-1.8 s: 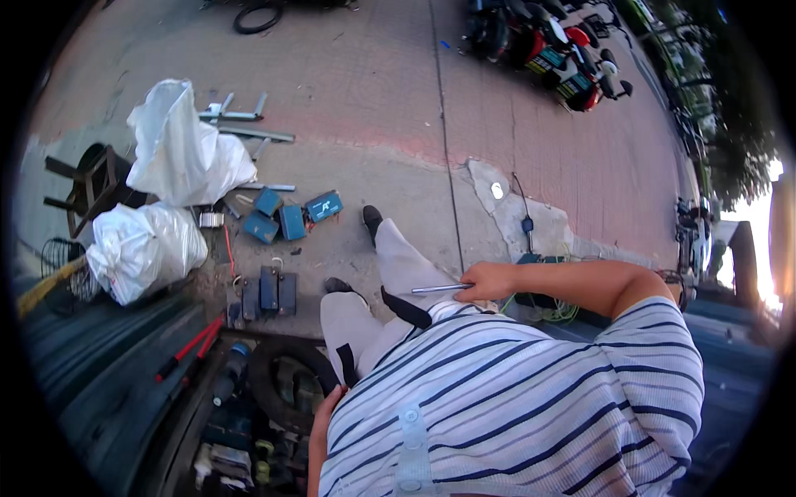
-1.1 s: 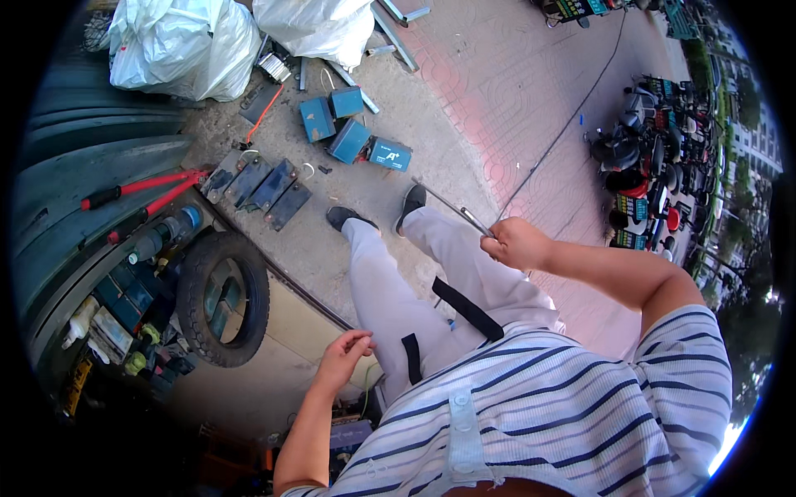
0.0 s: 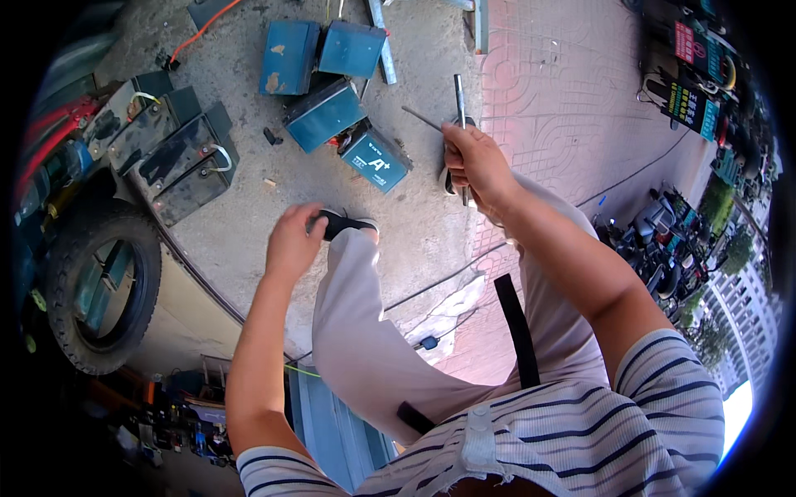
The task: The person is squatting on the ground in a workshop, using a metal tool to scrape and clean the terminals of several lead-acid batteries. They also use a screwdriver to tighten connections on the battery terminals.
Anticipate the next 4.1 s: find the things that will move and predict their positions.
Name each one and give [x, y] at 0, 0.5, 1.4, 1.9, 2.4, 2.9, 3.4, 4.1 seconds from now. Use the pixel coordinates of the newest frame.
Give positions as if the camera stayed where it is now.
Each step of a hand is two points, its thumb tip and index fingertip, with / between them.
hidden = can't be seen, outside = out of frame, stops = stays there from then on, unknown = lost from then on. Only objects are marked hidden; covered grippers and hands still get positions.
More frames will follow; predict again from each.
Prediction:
metal T-handle screwdriver: [455, 133] [434, 118] [396, 86] [409, 81] [411, 97] [424, 97] [425, 105] [417, 110]
small blue battery with a dusty black side: [323, 114] [331, 111] [309, 122] [316, 143] [322, 131] [321, 138] stops
left hand: [323, 222]/[317, 206] [317, 145]/[295, 103] [295, 149]/[326, 127] [336, 200]/[347, 176] [344, 133]/[315, 99] [337, 120]/[322, 104] [337, 119]/[322, 105] [344, 118]/[325, 103]
right hand: [444, 127]/[454, 148] [427, 113]/[435, 123] [406, 70]/[415, 81] [425, 67]/[432, 80] [414, 84]/[418, 94] [420, 85]/[428, 93] [420, 92]/[429, 102] [417, 95]/[420, 105]

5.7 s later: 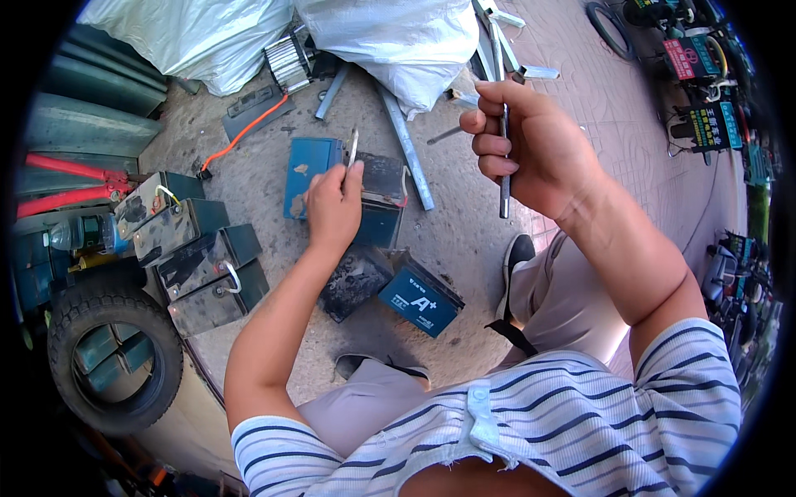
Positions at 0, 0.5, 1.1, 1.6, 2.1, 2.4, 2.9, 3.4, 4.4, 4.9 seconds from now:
metal T-handle screwdriver: [479, 124] [471, 136] [441, 135] [428, 136] [423, 129] [423, 119] [446, 118] [453, 136] [395, 165] [321, 174]
small blue battery with white wires: [379, 199] [390, 185] [361, 194] [361, 194] [361, 194] [361, 194] [364, 197] [348, 155] stops
small blue battery with torn label patches: [310, 170] [310, 170] [310, 170] [319, 166] [275, 167] [267, 172] stops
left hand: [360, 169]/[354, 181] [345, 120]/[361, 141] [328, 199]/[330, 182] [338, 179]/[300, 154] [263, 168]/[250, 161] [380, 160]/[340, 125] [396, 179]/[365, 140] [341, 147]/[316, 117] [356, 204]/[356, 202] [336, 283]/[339, 274]
right hand: [482, 89]/[490, 105] [470, 95]/[480, 111] [442, 97]/[439, 107] [426, 100]/[425, 110] [421, 97]/[422, 109] [415, 84]/[415, 96] [416, 83]/[405, 102] [412, 96]/[427, 132] [414, 174]/[426, 163] [342, 165]/[357, 149]

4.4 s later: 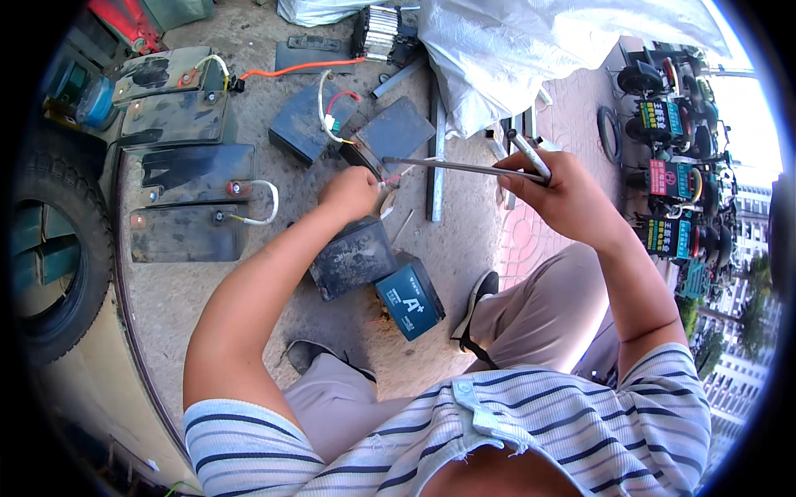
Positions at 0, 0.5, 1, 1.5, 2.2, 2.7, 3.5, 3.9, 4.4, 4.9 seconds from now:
metal T-handle screwdriver: [485, 170] [442, 144] [381, 97] [341, 127] [322, 90] [297, 111] [259, 137] [243, 138] [204, 169] [176, 163]
left hand: [378, 189]/[374, 188] [373, 255]/[373, 247] [307, 236]/[296, 215] [244, 196]/[233, 185] [265, 179]/[236, 172] [270, 176]/[225, 141] [275, 196]/[213, 135] [276, 196]/[212, 137] [275, 197]/[211, 136] [273, 191]/[218, 138]
right hand: [506, 184]/[507, 180] [483, 148]/[490, 143] [441, 110]/[425, 85] [394, 132]/[382, 111] [377, 73]/[375, 58] [342, 95]/[330, 82] [283, 127]/[292, 106] [259, 124]/[273, 108] [222, 160]/[216, 137] [180, 159]/[183, 142]

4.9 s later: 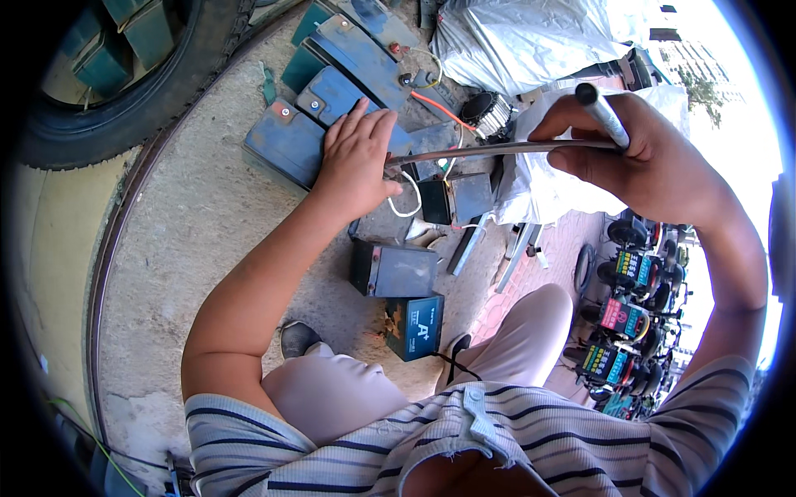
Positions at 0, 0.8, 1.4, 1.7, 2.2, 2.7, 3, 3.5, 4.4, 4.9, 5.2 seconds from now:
metal T-handle screwdriver: [522, 147] [513, 131] [479, 165] [463, 192] [477, 176] [489, 171] [498, 130] [526, 175] [524, 101] [518, 125] [476, 129]
left hand: [393, 184]/[390, 113] [341, 117]/[333, 78] [354, 126]/[340, 83] [354, 125]/[341, 85] [445, 182]/[459, 163] [462, 174]/[458, 162] [458, 155]/[451, 139] [477, 172]/[473, 152] [451, 137]/[450, 125] [439, 156]/[428, 144] [452, 162]/[446, 147]
right hand: [557, 161]/[543, 147] [548, 136]/[543, 140] [553, 193]/[526, 172] [530, 219]/[518, 210] [539, 196]/[542, 184] [574, 223]/[544, 159] [586, 210]/[572, 171] [585, 273]/[553, 243] [606, 168]/[601, 151] [647, 198]/[614, 145] [622, 167]/[629, 117]

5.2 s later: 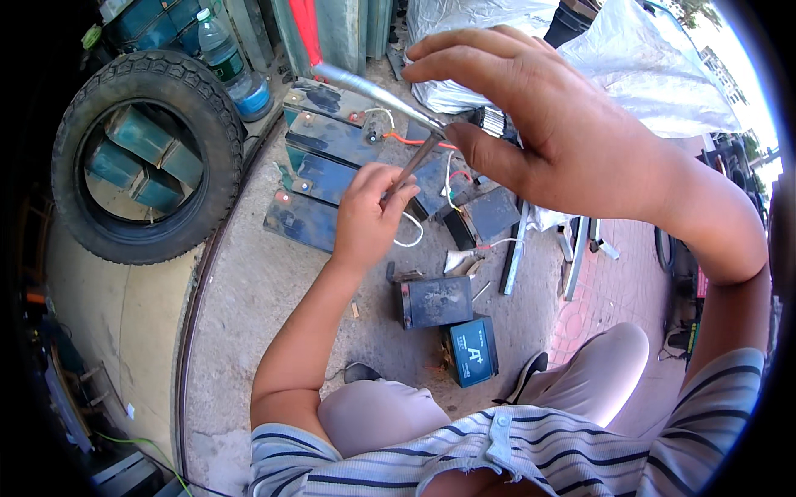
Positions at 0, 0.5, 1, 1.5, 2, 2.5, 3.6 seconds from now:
metal T-handle screwdriver: [422, 154] [442, 159] [452, 165] [431, 189] [463, 184] [494, 220] [471, 236]
left hand: [412, 190]/[404, 180] [412, 192]/[400, 184] [410, 194]/[413, 181] [415, 195]/[405, 182] [427, 207]/[430, 192] [434, 220]/[441, 206] [296, 144]/[275, 143]
right hand: [480, 116]/[430, 72] [519, 70]/[433, 36] [586, 212]/[576, 201] [533, 248]/[524, 248] [527, 260]/[514, 257] [523, 255]/[511, 237] [511, 263]/[501, 264]

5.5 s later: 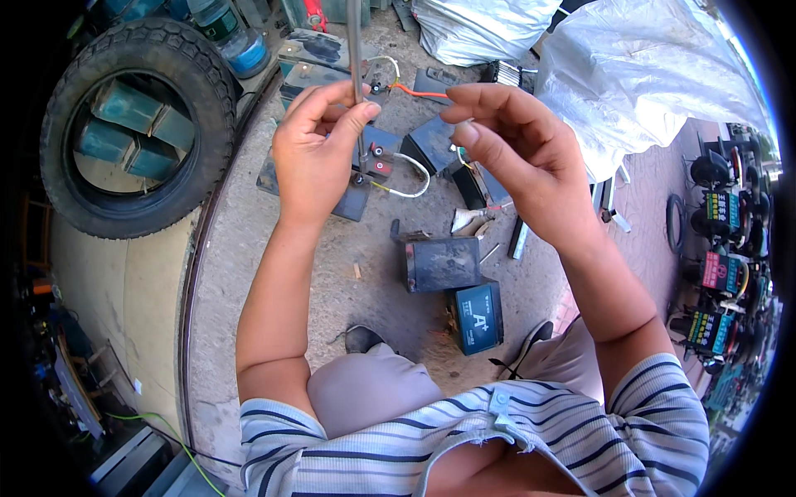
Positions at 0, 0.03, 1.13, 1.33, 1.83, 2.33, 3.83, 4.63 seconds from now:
metal T-handle screwdriver: [354, 52] [348, 53] [499, 161] [484, 165] [475, 155] [472, 147] [388, 142] [367, 123]
left hand: [371, 109]/[363, 89] [376, 114]/[367, 93] [344, 168]/[345, 162] [343, 171]/[346, 167] [370, 182]/[352, 165] [374, 178]/[348, 142] stops
right hand: [470, 129]/[452, 89] [488, 116]/[455, 83] [564, 183]/[531, 177] [549, 180]/[513, 178] [550, 167]/[510, 167] [546, 151]/[511, 156] [452, 106]/[441, 122] [397, 89]/[429, 95]

